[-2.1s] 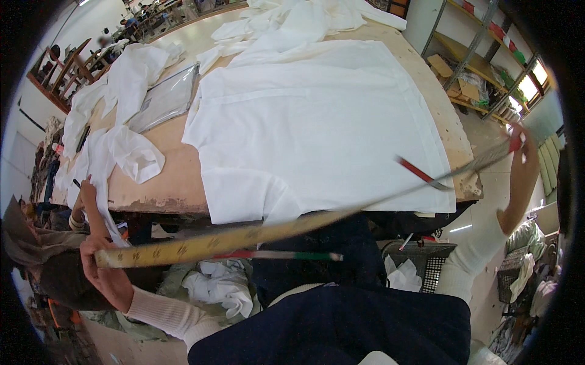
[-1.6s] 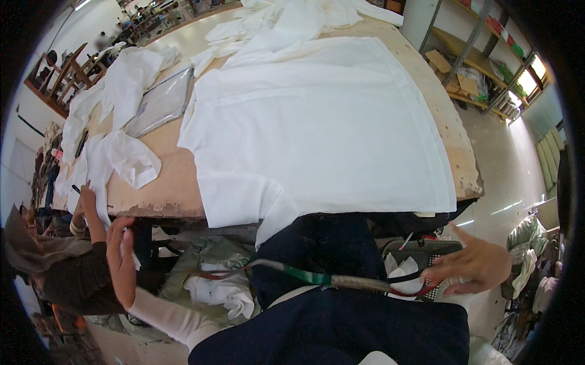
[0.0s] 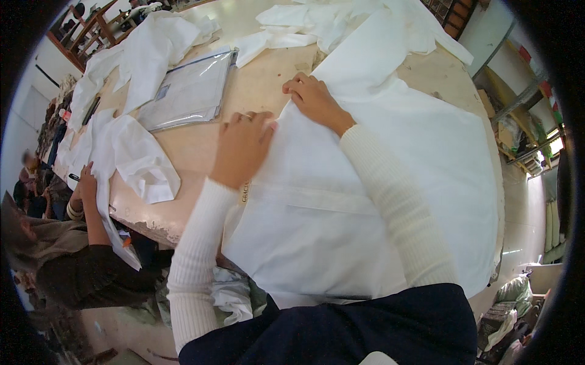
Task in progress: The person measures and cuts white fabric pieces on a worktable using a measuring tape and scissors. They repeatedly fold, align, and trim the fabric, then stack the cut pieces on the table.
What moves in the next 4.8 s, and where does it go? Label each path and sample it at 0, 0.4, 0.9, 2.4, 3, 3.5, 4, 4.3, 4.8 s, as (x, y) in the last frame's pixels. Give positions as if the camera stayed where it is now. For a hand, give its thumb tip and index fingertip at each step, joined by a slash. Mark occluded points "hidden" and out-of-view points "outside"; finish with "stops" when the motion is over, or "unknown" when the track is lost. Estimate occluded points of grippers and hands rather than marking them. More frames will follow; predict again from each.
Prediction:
white long-sleeved shirt: (361, 196) (351, 190) (350, 197) (353, 189) (356, 186) (354, 191) (355, 193) (370, 210) (384, 214)
left hand: (274, 133)/(269, 125) (251, 131)/(245, 130) (243, 175)/(249, 172) (244, 130)/(236, 131) (245, 126)/(239, 126) (229, 179)/(231, 167) (224, 245)/(218, 231) (194, 257)/(187, 244) (283, 216)/(285, 187)
right hand: (294, 92)/(289, 93) (288, 91)/(288, 89) (282, 192)/(290, 187) (372, 219)/(356, 206) (372, 217)/(356, 206) (370, 217)/(353, 205) (371, 216)/(355, 204) (454, 167)/(459, 143) (478, 232)/(484, 217)

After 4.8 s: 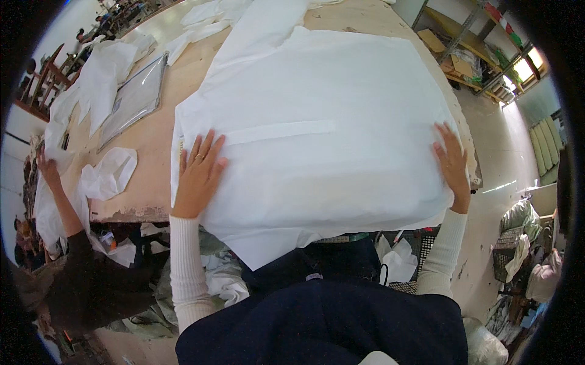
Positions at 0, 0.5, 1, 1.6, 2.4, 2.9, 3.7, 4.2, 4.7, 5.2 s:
white long-sleeved shirt: (315, 137) (321, 140) (266, 155) (182, 299) (204, 276) stops
white long-sleeved shirt: hidden hidden hidden (262, 2) (250, 3) (287, 117) (302, 92) (250, 170) (302, 96) (299, 149)
left hand: (220, 160)/(218, 136) (214, 166)/(199, 129) (212, 171)/(201, 139) (173, 301)/(159, 303) (123, 258)/(125, 253) (280, 214)/(290, 189) (200, 147)/(190, 121) (80, 99)/(98, 79) (224, 105)/(229, 95) (82, 145)/(87, 140)
right hand: (439, 142)/(442, 127) (456, 156)/(459, 151) (307, 173)/(293, 152) (393, 139)/(389, 132) (260, 48)/(260, 46) (308, 122)/(301, 86) (423, 92)/(422, 74) (436, 69)/(426, 60) (410, 82)/(409, 75) (476, 103)/(475, 95)

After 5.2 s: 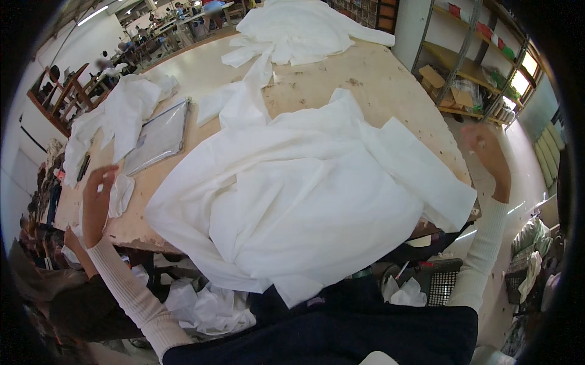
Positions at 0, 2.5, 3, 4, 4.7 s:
white long-sleeved shirt: (306, 196) (297, 150) (308, 170) (313, 169) (319, 193)
left hand: (111, 174)/(116, 170) (124, 3)/outside (171, 205)/(168, 202) (227, 198)/(224, 179) (234, 176)/(229, 167)
right hand: (466, 135)/(465, 128) (462, 16)/(461, 8) (456, 176)/(456, 162) (412, 193)/(408, 173) (410, 164)/(408, 157)

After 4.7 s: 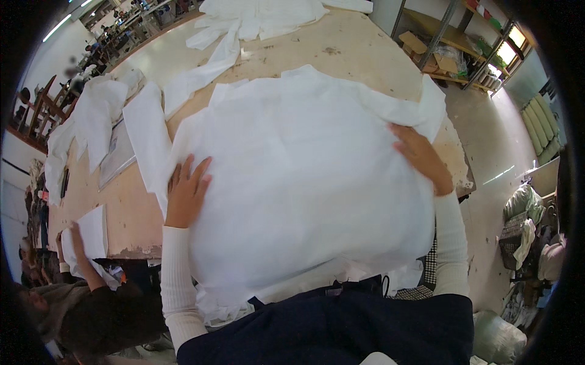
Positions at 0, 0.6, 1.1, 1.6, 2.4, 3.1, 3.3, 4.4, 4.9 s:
white long-sleeved shirt: (302, 178) (318, 158) (326, 146) (328, 147) (282, 155) (272, 151) (289, 152) (278, 132) (258, 69)
left hand: (209, 170)/(203, 160) (308, 75)/(301, 77) (311, 56)/(303, 65) (324, 52)/(312, 60) (200, 111)/(198, 113) (176, 118)/(175, 115) (192, 118)/(190, 112) (47, 57)/(50, 50) unknown
right hand: (398, 139)/(396, 130) (359, 78)/(359, 79) (364, 79)/(367, 87) (365, 78)/(366, 83) (287, 59)/(288, 59) (332, 38)/(336, 40) (366, 73)/(367, 74) unknown

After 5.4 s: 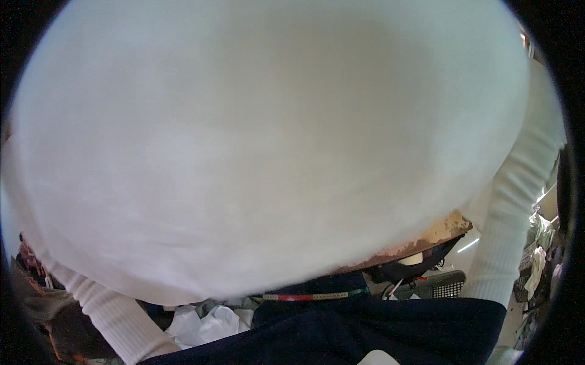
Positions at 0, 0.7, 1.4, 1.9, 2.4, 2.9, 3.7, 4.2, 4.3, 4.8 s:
white long-sleeved shirt: (270, 146) (308, 194) (310, 205) (321, 206) (328, 211) (325, 199) (337, 205) (322, 213) (325, 210) (307, 206)
small black scissors: hidden hidden hidden hidden hidden hidden hidden (414, 282) (418, 284) (456, 245)
left hand: (72, 32)/(75, 31) (178, 220)/(174, 206) (215, 242)/(215, 229) (349, 194)/(351, 178) (349, 196)/(351, 181) (383, 146)/(392, 147) (406, 159)/(412, 154) (424, 265)/(429, 254) (414, 257)/(425, 253) (318, 252)/(339, 235)
right hand: (457, 11)/(454, 10) (447, 190)/(447, 183) (457, 211)/(457, 203) (428, 238)/(427, 224) (438, 252)/(443, 250) (432, 259)/(437, 253) (449, 272)/(453, 265) (408, 285)/(414, 279) (414, 286)/(420, 281) (460, 268)/(459, 250)

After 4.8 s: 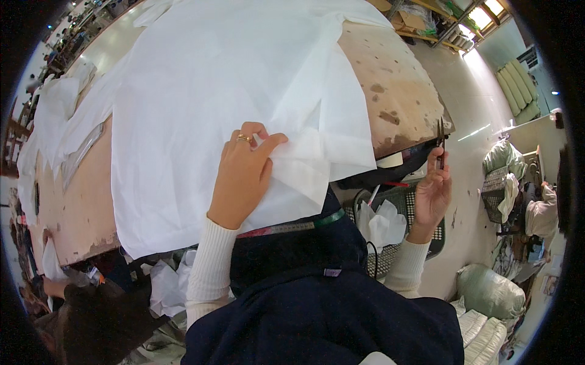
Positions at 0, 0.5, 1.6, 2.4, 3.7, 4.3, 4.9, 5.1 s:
white long-sleeved shirt: (238, 109) (229, 116) (228, 116) (231, 111) (251, 107) (251, 107) (266, 89) (249, 103)
small black scissors: (441, 144) (380, 113) (320, 141) (358, 161) hidden hidden hidden hidden
left hand: (260, 164)/(283, 135) (290, 164)/(294, 148) (292, 171)/(292, 157) (266, 142)/(260, 139) (140, 209)/(144, 201) (193, 68)/(205, 63) (331, 36)/(337, 30) (327, 24)/(336, 12)
right hand: (449, 172)/(444, 150) (379, 127)/(381, 112) (325, 149)/(331, 137) (346, 161)/(357, 143) (387, 184)/(391, 169) (435, 178)/(437, 172) (412, 150)/(424, 150) (430, 130)/(447, 118)

